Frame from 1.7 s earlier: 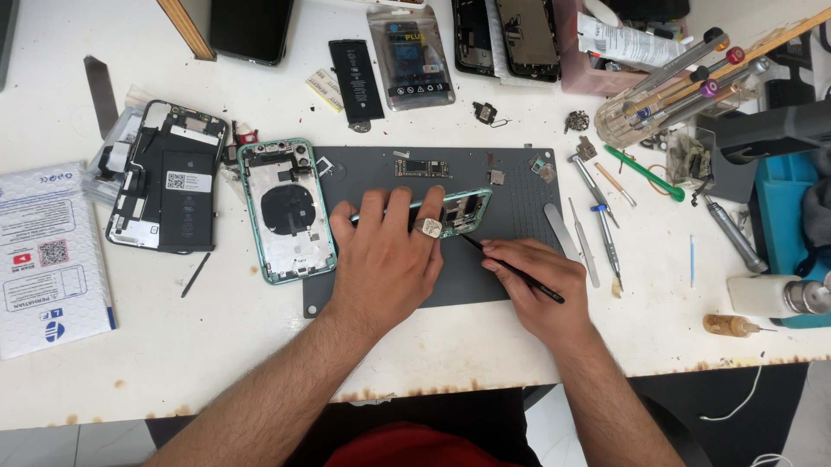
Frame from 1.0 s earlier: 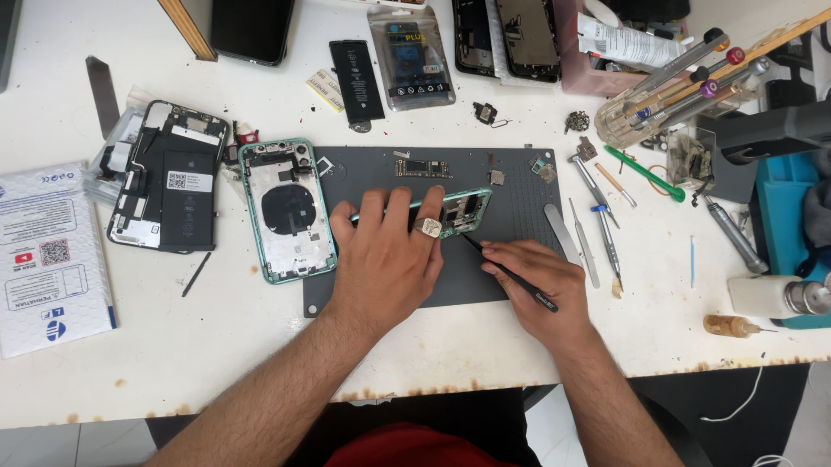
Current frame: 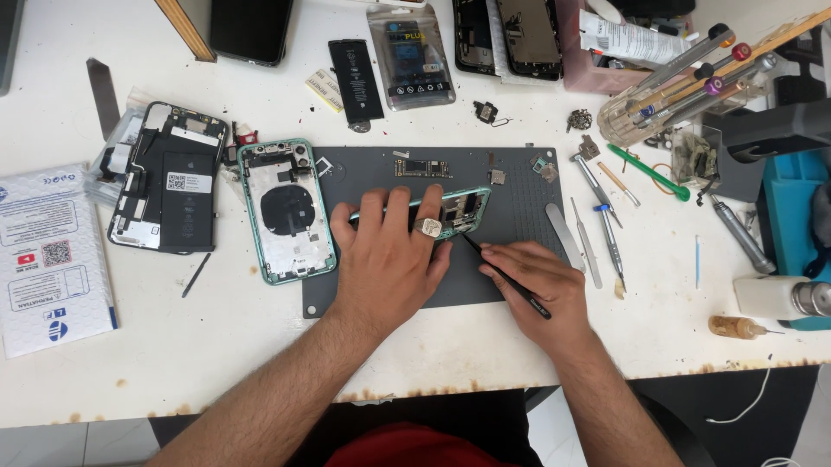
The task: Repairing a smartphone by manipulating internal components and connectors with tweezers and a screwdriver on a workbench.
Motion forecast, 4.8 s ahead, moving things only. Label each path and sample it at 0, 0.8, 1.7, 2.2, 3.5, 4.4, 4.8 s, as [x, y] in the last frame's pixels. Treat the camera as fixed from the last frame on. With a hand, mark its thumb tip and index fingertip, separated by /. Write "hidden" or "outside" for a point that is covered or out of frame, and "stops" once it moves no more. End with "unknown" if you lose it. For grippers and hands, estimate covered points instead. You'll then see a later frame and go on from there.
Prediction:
black tweezers: [509, 279] [502, 285] [520, 277] [508, 280] [496, 294] stops
left hand: [443, 246]/[435, 190] [437, 239]/[435, 189] [432, 246]/[427, 168] [429, 247]/[428, 173] [447, 242]/[438, 184] stops
right hand: [484, 267]/[478, 253] [479, 270]/[469, 258] [496, 265]/[494, 249] [486, 268]/[479, 254] [475, 276]/[466, 266] [474, 276]/[465, 267] [480, 275]/[472, 264]

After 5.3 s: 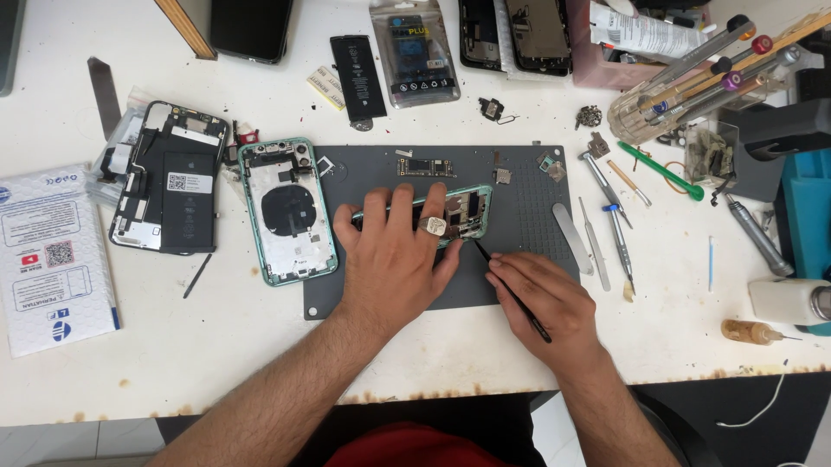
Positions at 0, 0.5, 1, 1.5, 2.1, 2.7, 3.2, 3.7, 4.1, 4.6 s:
left hand: [457, 242]/[439, 187] [440, 250]/[442, 187] [438, 253]/[443, 189] [442, 241]/[447, 193] [456, 245]/[447, 194] [460, 250]/[447, 191] [460, 246]/[447, 192] [460, 246]/[448, 192] [458, 243]/[448, 193] [460, 250]/[448, 192]

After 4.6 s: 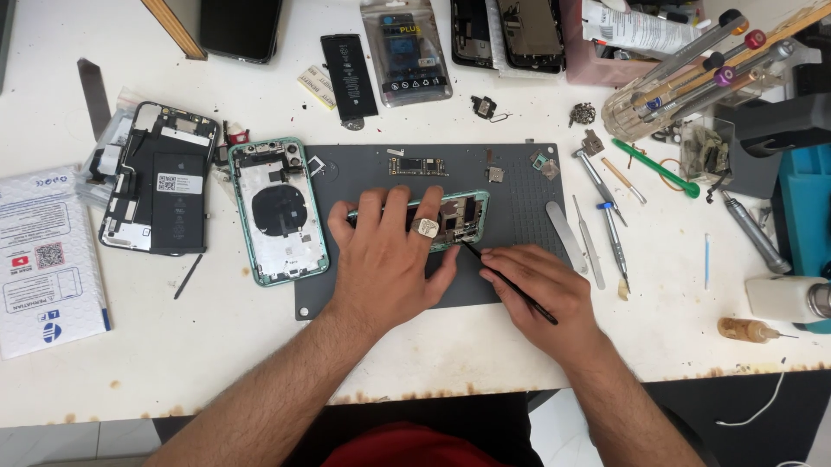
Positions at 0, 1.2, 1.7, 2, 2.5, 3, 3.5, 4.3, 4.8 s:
black tweezers: [512, 285] [521, 282] [632, 266] [672, 240] [667, 257] [651, 257] stops
silver screwdriver with blue cap: [614, 240] [614, 240] [614, 240] [614, 240] [614, 240] [636, 242] [637, 251] [596, 243] [600, 241]
right hand: [482, 272]/[477, 260] [491, 272]/[486, 258] [570, 245]/[575, 235] [621, 232]/[621, 216] [662, 261]/[641, 230] [626, 240]/[627, 228] [585, 257]/[655, 208] [557, 250]/[622, 206] [560, 245]/[631, 202]

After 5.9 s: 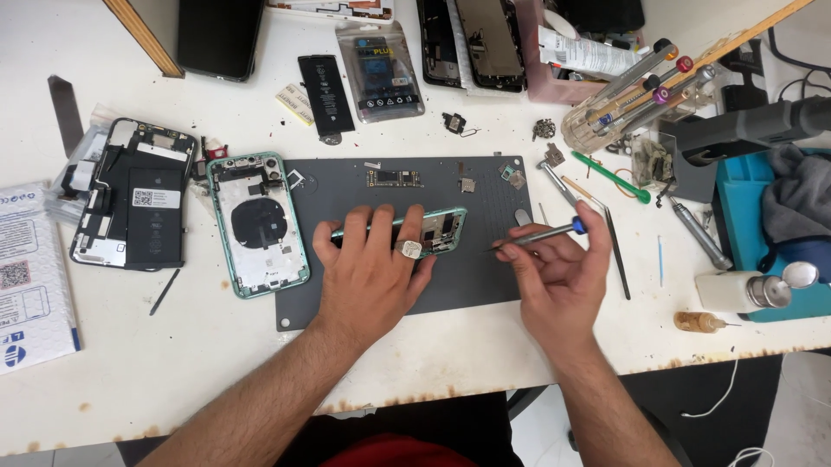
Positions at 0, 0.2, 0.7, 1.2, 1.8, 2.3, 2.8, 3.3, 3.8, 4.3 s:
silver screwdriver with blue cap: [539, 236] [494, 229] [470, 228] [462, 231] [458, 232] [536, 223] [544, 223] [547, 223] [540, 227] [506, 218]
right hand: [513, 249]/[579, 204] [475, 248]/[523, 198] [462, 248]/[498, 204] [457, 248]/[491, 204] [457, 247]/[486, 204] [526, 242]/[586, 196] [530, 240]/[586, 198] [533, 239]/[590, 198] [530, 242]/[585, 201] [494, 245]/[554, 189]

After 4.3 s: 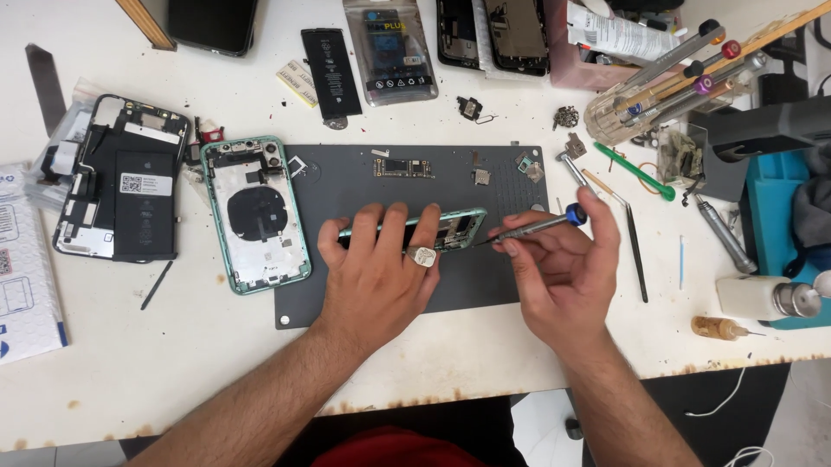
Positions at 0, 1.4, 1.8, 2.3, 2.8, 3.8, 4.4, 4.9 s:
silver screwdriver with blue cap: [534, 227] [578, 217] [489, 267] [477, 273] [472, 274] [484, 268] [472, 271] [469, 276]
right hand: [510, 247]/[583, 190] [570, 224]/[581, 199] [483, 263]/[472, 247] [477, 260]/[465, 250] [473, 258]/[461, 246] [479, 257]/[470, 244] [470, 258]/[463, 249] [467, 264]/[463, 250]

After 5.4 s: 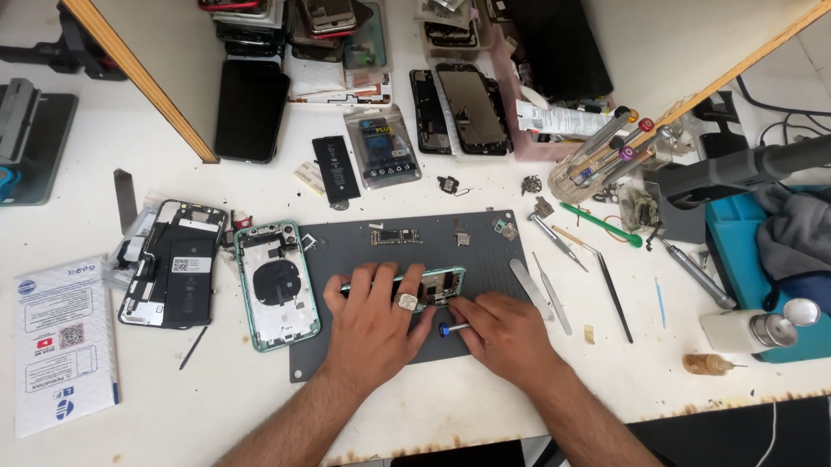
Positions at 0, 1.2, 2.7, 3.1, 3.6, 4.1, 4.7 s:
silver screwdriver with blue cap: [458, 327] [523, 279] [524, 278] [522, 281] [523, 279] [522, 279] [500, 281]
right hand: [459, 313]/[453, 304] [512, 295]/[530, 257] [514, 290]/[527, 273] [511, 292]/[525, 274] [513, 291]/[526, 274] [511, 292]/[523, 273] [486, 301]/[517, 252]

